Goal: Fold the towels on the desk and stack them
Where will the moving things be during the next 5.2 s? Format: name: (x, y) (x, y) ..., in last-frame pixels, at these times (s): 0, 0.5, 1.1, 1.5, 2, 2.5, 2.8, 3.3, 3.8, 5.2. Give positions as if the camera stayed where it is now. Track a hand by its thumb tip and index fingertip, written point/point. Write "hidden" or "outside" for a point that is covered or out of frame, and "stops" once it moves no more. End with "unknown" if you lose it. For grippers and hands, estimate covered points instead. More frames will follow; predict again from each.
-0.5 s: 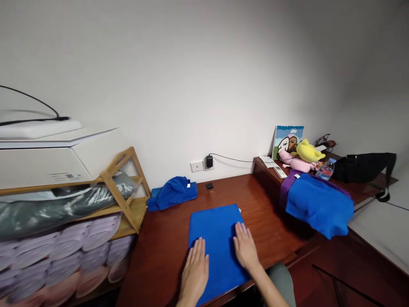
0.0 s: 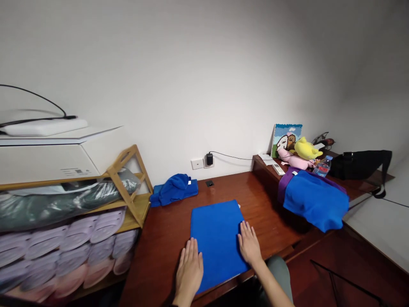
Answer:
blue towel with white tag: (219, 240) (219, 240) (219, 240) (219, 240) (219, 240) (218, 237) (219, 235) (277, 205) (306, 195) (313, 199)
blue towel with white tag: (176, 188) (176, 188) (176, 188) (176, 188) (176, 188) (176, 188) (176, 188) (176, 188) (176, 188) (175, 175)
left hand: (200, 254)/(198, 238) (200, 266)/(198, 247) (202, 258)/(199, 243) (211, 217)/(210, 208) (190, 228)/(188, 220) unknown
right hand: (238, 235)/(239, 223) (245, 241)/(246, 229) (234, 235)/(237, 223) (218, 213)/(218, 205) (245, 211)/(243, 206) (232, 203)/(233, 205) (232, 199)/(235, 206) (305, 191)/(305, 192) (321, 190)/(322, 189) (242, 232)/(240, 235)

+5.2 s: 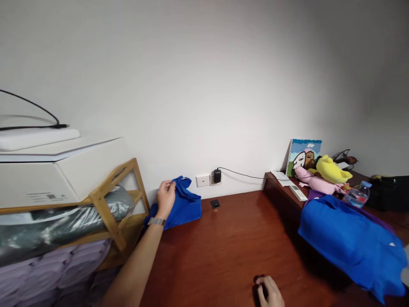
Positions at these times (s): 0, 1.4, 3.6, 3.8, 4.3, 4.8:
blue towel with white tag: (179, 196) (201, 300) (215, 300) stops
left hand: (175, 182)/(174, 182) (40, 297)/outside outside outside/(148, 293) (161, 284)/(162, 264) (169, 283)/(168, 261)
right hand: (260, 282)/(256, 284) (356, 269)/(354, 281) (306, 296)/(305, 287) (252, 279)/(246, 268) (206, 265)/(207, 248) (244, 245)/(245, 233)

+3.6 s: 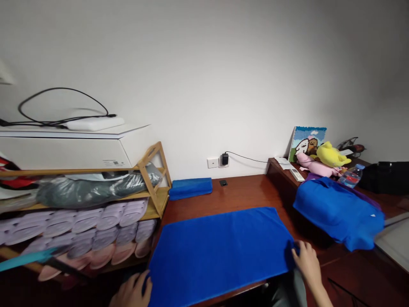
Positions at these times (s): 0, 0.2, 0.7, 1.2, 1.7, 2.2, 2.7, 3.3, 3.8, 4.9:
left hand: (153, 272)/(156, 266) (174, 242)/(175, 235) (183, 231)/(183, 220) (189, 231)/(187, 219) (188, 229)/(185, 217) (183, 231)/(179, 219) (183, 230)/(179, 218) (189, 227)/(189, 217) (177, 229)/(175, 218) (179, 228)/(175, 217)
right hand: (291, 247)/(292, 243) (249, 232)/(245, 226) (215, 221)/(216, 211) (245, 212)/(246, 205) (260, 209)/(262, 202) (215, 220)/(217, 210) (269, 210)/(271, 203) (214, 221)/(215, 210) (267, 210)/(269, 204) (266, 206)/(267, 199)

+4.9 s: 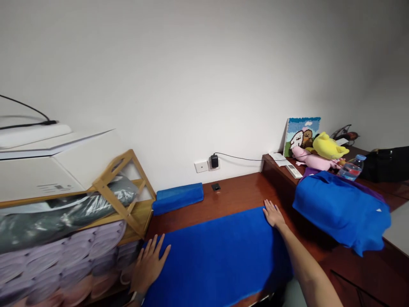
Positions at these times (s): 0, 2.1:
left hand: (166, 249)/(162, 236) (159, 292)/(161, 270)
right hand: (264, 209)/(265, 201) (260, 238)/(259, 226)

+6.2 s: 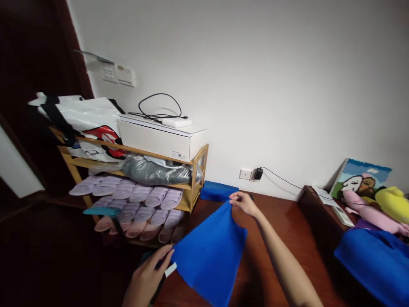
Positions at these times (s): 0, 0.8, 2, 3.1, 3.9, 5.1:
blue towel with white tag: (212, 252) (257, 258) (250, 256) stops
left hand: (169, 254)/(170, 251) (235, 199)/(233, 197) (242, 224)/(243, 216) (247, 221)/(246, 212) (248, 237)/(250, 227) (246, 281)/(248, 262)
right hand: (228, 201)/(228, 199) (303, 224)/(299, 222) (256, 223)/(257, 215) (258, 221)/(259, 213) (252, 233)/(251, 223) (266, 273)/(267, 257)

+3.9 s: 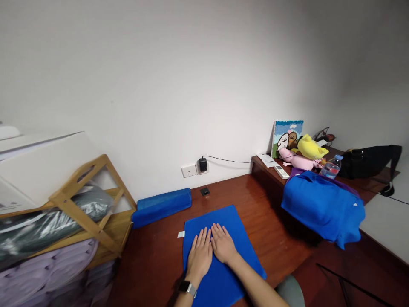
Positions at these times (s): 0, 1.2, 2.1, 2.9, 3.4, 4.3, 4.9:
left hand: (209, 243)/(211, 230) (213, 299)/(212, 275) (212, 276)/(208, 256) (206, 254)/(203, 240) (210, 245)/(209, 231) (201, 235)/(200, 222) (207, 229)/(205, 218)
right hand: (211, 238)/(209, 226) (232, 273)/(231, 253) (233, 255)/(232, 238) (225, 246)/(225, 232) (215, 238)/(214, 226) (224, 223)/(225, 213) (219, 224)/(219, 213)

